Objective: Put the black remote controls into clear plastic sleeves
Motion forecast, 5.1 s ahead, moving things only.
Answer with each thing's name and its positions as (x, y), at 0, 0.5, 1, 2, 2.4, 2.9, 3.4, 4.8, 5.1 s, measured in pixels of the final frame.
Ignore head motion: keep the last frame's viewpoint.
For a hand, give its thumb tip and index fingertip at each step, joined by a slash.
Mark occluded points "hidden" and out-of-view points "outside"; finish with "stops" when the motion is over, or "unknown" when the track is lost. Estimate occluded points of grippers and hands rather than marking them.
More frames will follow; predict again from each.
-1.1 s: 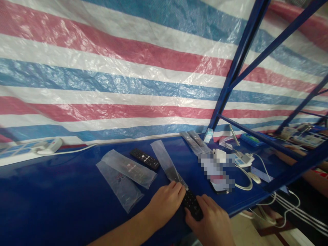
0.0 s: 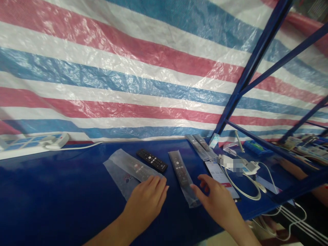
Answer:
black remote control: (182, 176) (184, 158) (189, 150) stops
black remote control: (152, 160) (152, 160) (152, 160) (176, 166) (195, 180) (190, 204) (181, 196) (164, 172) (168, 163)
clear plastic sleeve: (183, 178) (184, 158) (190, 151) stops
clear plastic sleeve: (137, 167) (137, 167) (135, 166) (165, 167) (160, 159) (160, 161) (158, 164) (164, 171) (168, 162)
left hand: (167, 187)/(167, 185) (156, 187)/(157, 184) (147, 188)/(150, 190) (168, 194)/(171, 191) (158, 181)/(164, 179) (160, 182)/(166, 182) (167, 191)/(172, 189) (154, 216)/(156, 205) (138, 206)/(141, 199)
right hand: (193, 185)/(196, 180) (185, 159)/(189, 158) (165, 160)/(172, 158) (179, 174)/(186, 173) (201, 196)/(212, 202) (201, 222)/(208, 226) (189, 212)/(195, 216) (165, 184)/(176, 183) (172, 174)/(179, 173)

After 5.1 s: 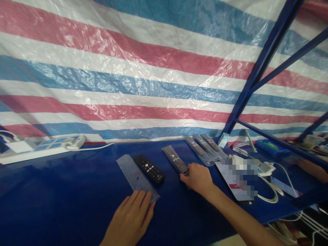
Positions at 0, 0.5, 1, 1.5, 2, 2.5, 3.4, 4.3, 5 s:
black remote control: (177, 162) (182, 154) (191, 149) stops
black remote control: (150, 169) (150, 169) (150, 169) (170, 166) (198, 192) (192, 204) (181, 194) (164, 171) (162, 165)
clear plastic sleeve: (177, 161) (182, 154) (192, 151) stops
clear plastic sleeve with red mark: (137, 178) (137, 178) (135, 178) (146, 173) (154, 161) (154, 161) (154, 163) (163, 170) (162, 165)
left hand: (152, 203)/(153, 196) (151, 202)/(152, 198) (147, 199)/(147, 205) (151, 198)/(156, 197) (164, 177)/(165, 179) (164, 180)/(166, 181) (170, 189)/(176, 188) (174, 193)/(181, 194) (160, 198)/(161, 202)
right hand: (181, 173)/(188, 172) (184, 159)/(191, 160) (159, 176)/(169, 169) (176, 177)/(182, 176) (208, 208)/(214, 210) (205, 219)/(208, 216) (189, 207)/(193, 207) (178, 180)/(179, 182) (156, 176)/(166, 168)

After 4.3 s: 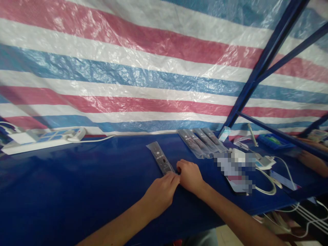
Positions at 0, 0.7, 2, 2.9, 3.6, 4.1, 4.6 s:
black remote control: (163, 163) (161, 157) (181, 141) stops
clear plastic sleeve with red mark: (162, 161) (160, 156) (181, 141) stops
left hand: (172, 184)/(179, 184) (158, 188)/(159, 191) (156, 186)/(160, 185) (156, 180)/(159, 182) (156, 180)/(161, 178) (158, 181)/(161, 178) (159, 181)/(162, 179)
right hand: (177, 172)/(178, 173) (154, 167)/(165, 160) (174, 152)/(177, 153) (172, 167)/(174, 170) (173, 163)/(176, 169) (181, 152)/(182, 153) (184, 153)/(185, 151)

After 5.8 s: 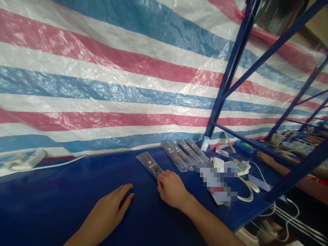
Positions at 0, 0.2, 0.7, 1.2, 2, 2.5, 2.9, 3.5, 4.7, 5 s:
black remote control: (153, 167) (150, 169) (142, 178) (140, 179) (139, 177) (138, 178) (138, 173) (137, 172) (144, 184) (140, 185)
clear plastic sleeve with red mark: (153, 167) (150, 169) (141, 178) (140, 180) (138, 178) (137, 179) (137, 174) (131, 164) (62, 158) (100, 204)
left hand: (132, 194)/(134, 187) (128, 176)/(127, 171) (123, 166)/(126, 170) (117, 166)/(120, 169) (117, 164)/(120, 167) (115, 164)/(118, 167) (117, 152)/(118, 155) (123, 130)/(124, 135) (19, 108)/(19, 113) (90, 164)/(86, 168)
right hand: (159, 182)/(158, 185) (158, 184)/(157, 189) (153, 195)/(154, 201) (153, 182)/(156, 191) (153, 183)/(156, 191) (158, 177)/(161, 186) (162, 172)/(164, 181) (153, 196)/(157, 184) (149, 199)/(157, 189) (147, 203)/(153, 189)

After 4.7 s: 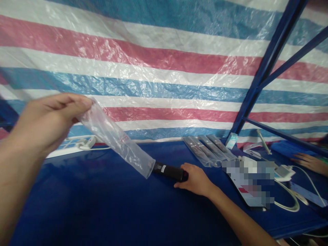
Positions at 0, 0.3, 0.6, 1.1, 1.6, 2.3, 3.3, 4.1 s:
black remote control: (196, 151) (196, 151) (196, 151) (196, 151) (196, 151) (196, 151) (194, 151) (181, 169)
black remote control: (170, 172) (166, 172) (165, 172) (167, 166) (169, 164) (152, 170) (154, 173) (154, 173)
clear plastic sleeve: (197, 152) (197, 152) (197, 152) (197, 152) (197, 152) (197, 152) (194, 153) (184, 172)
clear plastic sleeve with red mark: (118, 139) (138, 180) (144, 186) (151, 179) (152, 179) (144, 180) stops
left hand: (92, 101)/(89, 105) (129, 148)/(126, 151) (136, 156)/(135, 159) (136, 158)/(136, 161) (135, 158)/(137, 161) (134, 155)/(137, 158) (128, 154)/(130, 152) (171, 149)/(168, 150)
right hand: (175, 185)/(182, 178) (174, 188)/(178, 177) (173, 184)/(177, 177) (177, 169)/(178, 173) (165, 168)/(176, 167) (150, 176)/(160, 173) (192, 155)/(196, 153) (193, 166)/(194, 172)

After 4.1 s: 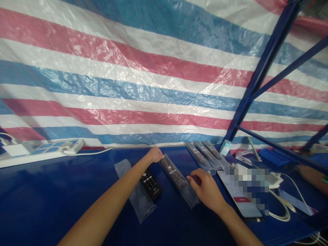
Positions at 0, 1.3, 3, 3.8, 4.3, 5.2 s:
black remote control: (198, 156) (198, 156) hidden (182, 171) (184, 171) (190, 167)
black remote control: (176, 177) (178, 169) (159, 172) stops
clear plastic sleeve: (199, 157) (199, 157) hidden (186, 175) (186, 172) (191, 165)
clear plastic sleeve: (179, 180) (182, 146) (144, 177) stops
left hand: (166, 155)/(162, 157) (184, 113)/(181, 117) (122, 162)/(124, 160) (172, 154)/(169, 155) (173, 153)/(171, 150) (183, 135)/(182, 139)
right hand: (189, 175)/(189, 181) (179, 189)/(185, 182) unknown

